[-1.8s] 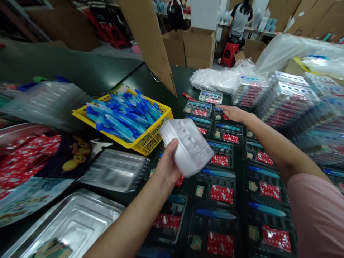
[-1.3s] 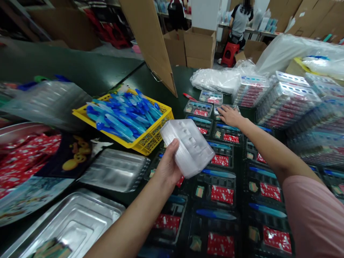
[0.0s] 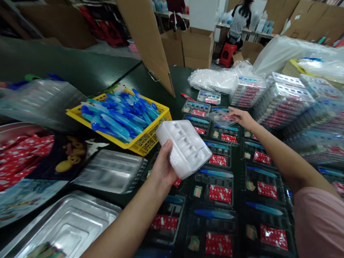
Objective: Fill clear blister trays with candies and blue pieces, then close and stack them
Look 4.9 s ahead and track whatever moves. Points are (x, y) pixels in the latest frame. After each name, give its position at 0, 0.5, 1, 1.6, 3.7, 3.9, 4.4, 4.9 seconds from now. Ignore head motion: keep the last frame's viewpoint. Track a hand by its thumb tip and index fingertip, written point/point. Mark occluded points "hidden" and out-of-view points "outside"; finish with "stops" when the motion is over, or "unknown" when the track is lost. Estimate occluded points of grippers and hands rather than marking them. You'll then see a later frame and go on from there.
stack of clear blister lids: (184, 148) (180, 148) (183, 149) (183, 149) outside outside outside outside
left hand: (173, 138)/(181, 131) (171, 140)/(178, 132) (168, 140)/(179, 133) (169, 141)/(178, 132) outside outside/(207, 248) outside outside/(241, 223)
right hand: (233, 117)/(226, 117) (219, 121)/(225, 107) (224, 122)/(222, 117) (224, 115)/(220, 113) unknown

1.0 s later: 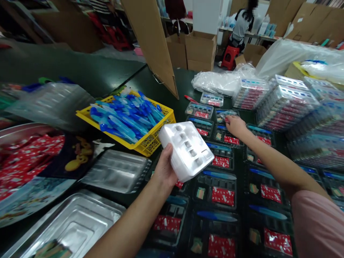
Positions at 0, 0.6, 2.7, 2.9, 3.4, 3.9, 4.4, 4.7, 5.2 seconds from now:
stack of clear blister lids: (187, 150) (187, 150) outside outside outside outside outside outside outside
left hand: (173, 141)/(183, 134) (174, 142)/(182, 133) outside outside/(211, 250) outside outside/(245, 225) outside/(215, 247) outside/(172, 250) unknown

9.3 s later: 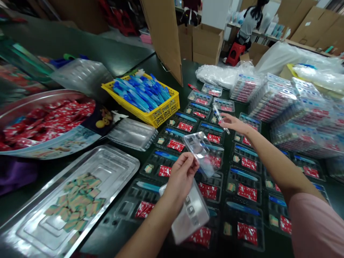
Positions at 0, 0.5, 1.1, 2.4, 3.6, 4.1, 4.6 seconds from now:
clear blister lid: (220, 118) (208, 144) (204, 151) (211, 159) stops
left hand: (195, 156)/(192, 161) (204, 152)/(205, 146) (207, 154)/(205, 155) (216, 157)/(214, 156) stops
right hand: (220, 125)/(218, 115) (210, 154)/(204, 133) (208, 160)/(203, 146) (215, 153)/(208, 153) (216, 158)/(206, 154) (216, 159)/(208, 154) (217, 159)/(207, 151)

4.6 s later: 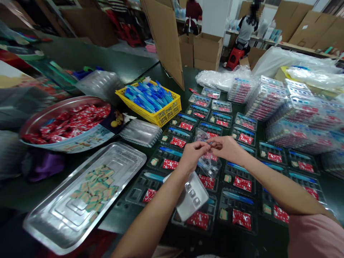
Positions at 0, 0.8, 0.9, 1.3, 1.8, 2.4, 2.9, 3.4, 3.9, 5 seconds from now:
clear blister lid: (207, 151) (208, 145) (208, 138) (220, 107) (219, 119) (219, 119) (222, 120) stops
clear blister lid: hidden hidden hidden (192, 144) (192, 145) (194, 145) (192, 141) (179, 140) (196, 104) (199, 112)
clear blister lid: hidden hidden hidden hidden hidden hidden hidden hidden (169, 144) (166, 136)
left hand: (212, 147)/(210, 149) (211, 146)/(211, 148) (208, 144)/(208, 145) (186, 142)/(184, 145) (188, 143)/(186, 147) (190, 142)/(187, 145) (185, 137)/(184, 140) (175, 137)/(175, 139) (158, 137)/(159, 139) (164, 136)/(158, 137)
right hand: (212, 151)/(204, 145) (215, 145)/(207, 139) (217, 136)/(211, 132) (224, 109)/(219, 107) (212, 123)/(211, 120) (211, 121)/(211, 116) (200, 122)/(198, 114) (176, 140)/(172, 129) (191, 119)/(191, 106) (170, 144)/(170, 128)

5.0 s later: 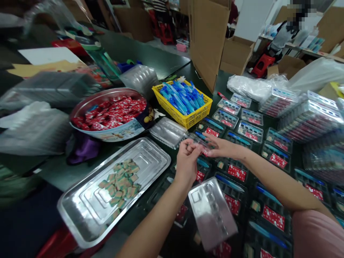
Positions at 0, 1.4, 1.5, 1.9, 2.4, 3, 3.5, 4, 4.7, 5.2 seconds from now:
stack of clear blister lids: (212, 214) (212, 214) (212, 214) (214, 209) (227, 219) outside outside (158, 236) (157, 228) (153, 234)
clear blister lid: (200, 143) (214, 129) stops
clear blister lid: hidden hidden hidden hidden hidden hidden outside (216, 131) (203, 143) (197, 154)
left hand: (203, 146)/(193, 143) (184, 186)/(181, 176) (185, 198)/(182, 185) (204, 226)/(202, 208) (223, 252)/(213, 212) outside/(190, 214) outside/(172, 225) outside/(157, 218) (136, 241)/(154, 216) (129, 248)/(153, 219)
right hand: (206, 154)/(201, 133) (213, 133)/(215, 121) (216, 141)/(218, 126) (217, 226)/(223, 186) (245, 245)/(235, 197) outside/(198, 223) outside (211, 147)/(219, 127) (197, 152)/(200, 133) (196, 170)/(196, 144)

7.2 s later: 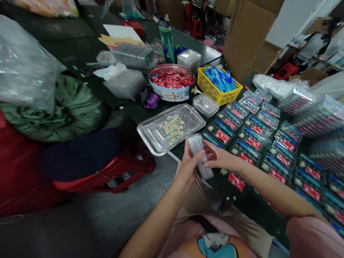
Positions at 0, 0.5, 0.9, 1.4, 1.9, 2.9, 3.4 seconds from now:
stack of clear blister lids: (200, 156) (200, 158) (200, 159) (200, 161) (198, 161) (253, 165) (265, 173)
clear blister lid: hidden hidden hidden hidden (210, 158) (293, 158) (253, 152)
left hand: (205, 152)/(194, 137) (203, 155)/(196, 140) (204, 155)/(196, 141) (203, 156)/(196, 141) (201, 157)/(197, 145) (251, 157)/(249, 148) (262, 158)/(254, 157)
right hand: (204, 167)/(201, 139) (206, 168)/(201, 142) (206, 168)/(200, 143) (206, 166)/(199, 145) (210, 165)/(202, 144) (300, 167)/(291, 146) (254, 164)/(246, 140)

